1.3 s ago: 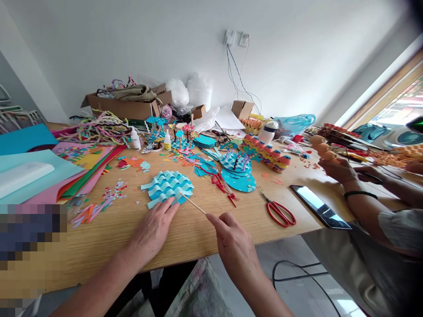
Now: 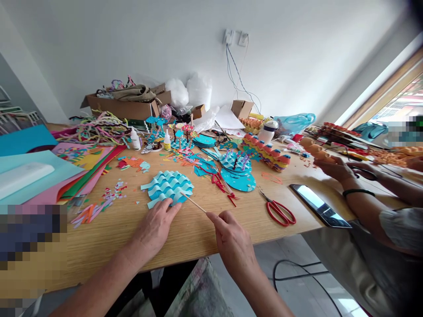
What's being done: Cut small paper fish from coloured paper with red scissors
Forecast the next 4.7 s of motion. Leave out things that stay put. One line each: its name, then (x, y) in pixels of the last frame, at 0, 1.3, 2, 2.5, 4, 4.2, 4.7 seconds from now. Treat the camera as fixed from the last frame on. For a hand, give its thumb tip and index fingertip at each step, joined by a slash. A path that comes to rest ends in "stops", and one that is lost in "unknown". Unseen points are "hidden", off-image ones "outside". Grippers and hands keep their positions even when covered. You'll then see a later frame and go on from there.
right hand: (220, 225)/(206, 215) (221, 228)/(206, 218) (218, 228)/(204, 225) (216, 230)/(204, 227) (220, 233)/(205, 228) (223, 231)/(207, 225) (218, 235)/(202, 227)

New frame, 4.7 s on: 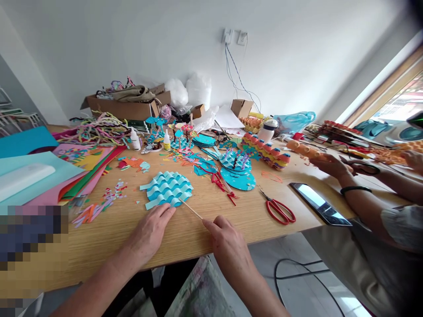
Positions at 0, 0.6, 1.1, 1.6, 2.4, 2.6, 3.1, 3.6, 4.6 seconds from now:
thin wooden stick: (198, 215) (197, 214) (196, 215) (199, 219) (200, 220) (200, 219) (200, 217) (197, 214) (208, 212)
right hand: (217, 234)/(202, 226) (215, 232)/(202, 230) (213, 233)/(203, 232) (217, 240)/(203, 234) (219, 241)/(203, 234) (220, 241)/(204, 233) (216, 233)/(203, 227) (214, 234)/(202, 230) (221, 227)/(209, 220)

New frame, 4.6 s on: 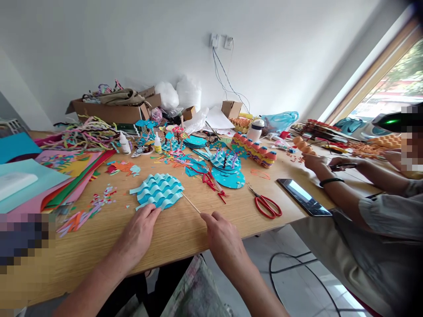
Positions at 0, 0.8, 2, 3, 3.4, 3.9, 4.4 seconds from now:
blue paper disc with wavy strips: (161, 191) (161, 191) (160, 191) (168, 193) (173, 195) stops
thin wooden stick: (199, 211) (198, 210) (200, 207) (212, 212) (225, 220) (216, 224) (215, 225)
right hand: (212, 226)/(201, 219) (210, 223)/(198, 216) (216, 220)/(200, 211) (227, 217)/(217, 218) (244, 227)/(235, 227) (235, 233)/(222, 230) (234, 237)/(218, 232)

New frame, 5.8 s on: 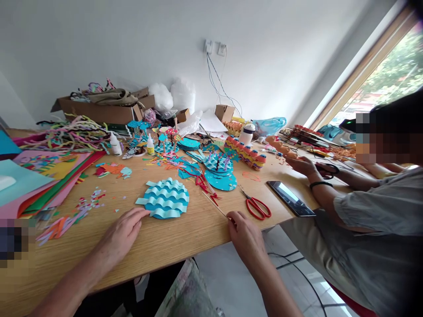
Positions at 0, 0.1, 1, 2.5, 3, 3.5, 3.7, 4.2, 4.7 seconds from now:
blue paper disc with wavy strips: (166, 198) (166, 198) (166, 198) (166, 198) (166, 197) (165, 196) (167, 194) (225, 184) (251, 185)
left hand: (141, 220)/(151, 215) (140, 220)/(151, 214) (129, 210)/(135, 202) (136, 214)/(137, 200) (137, 211)/(138, 197) (134, 211)/(136, 198) (134, 207)/(137, 194) (139, 205)/(143, 192) (148, 204)/(151, 195)
right hand: (232, 220)/(226, 220) (231, 218)/(225, 219) (195, 201)/(196, 194) (193, 192)/(194, 187) (189, 190)/(191, 185) (185, 191)/(190, 184) (189, 190)/(193, 183) (244, 187)/(247, 182) (268, 191)/(274, 187)

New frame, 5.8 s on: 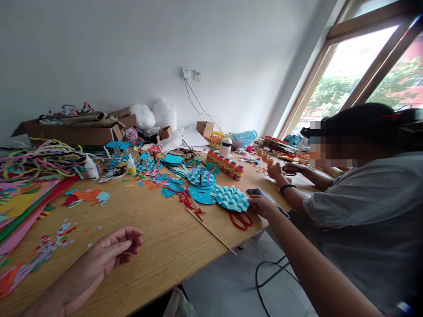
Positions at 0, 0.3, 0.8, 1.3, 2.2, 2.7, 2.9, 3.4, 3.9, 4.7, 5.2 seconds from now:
left hand: (136, 240)/(139, 236) (133, 241)/(137, 235) (110, 222)/(118, 214) (79, 203)/(64, 225) (103, 201)/(107, 215) (104, 204)/(111, 217) (105, 204)/(115, 214) (102, 202)/(109, 204) (103, 203)/(109, 206) (105, 202)/(117, 199) (114, 207)/(126, 199)
right hand: (248, 193)/(247, 194) (250, 194)/(250, 193) (197, 221)/(189, 225) (134, 214)/(125, 219) (126, 199)/(122, 200) (112, 207)/(110, 210) (116, 203)/(122, 209) (131, 190)/(135, 196) (125, 196)/(126, 198) (131, 191)/(135, 196) (116, 206)/(123, 210)

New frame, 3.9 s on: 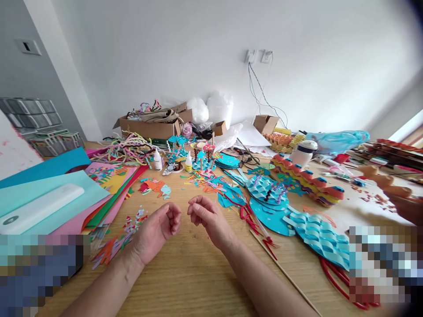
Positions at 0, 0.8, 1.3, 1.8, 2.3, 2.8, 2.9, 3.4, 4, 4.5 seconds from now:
left hand: (173, 207)/(178, 213) (174, 206)/(183, 204) (183, 216)/(190, 206) (167, 203)/(179, 205) (166, 202)/(171, 213) (169, 205)/(177, 212) (171, 207)/(180, 211) (171, 206)/(181, 196) (180, 211)/(183, 205) (186, 216)/(199, 214)
right hand: (193, 205)/(191, 206) (199, 201)/(201, 206) (183, 214)/(188, 218) (200, 200)/(203, 206) (196, 202)/(196, 209) (191, 209)/(195, 213) (186, 214)/(190, 209) (197, 202)/(197, 210) (207, 194)/(209, 200) (187, 232)/(186, 245)

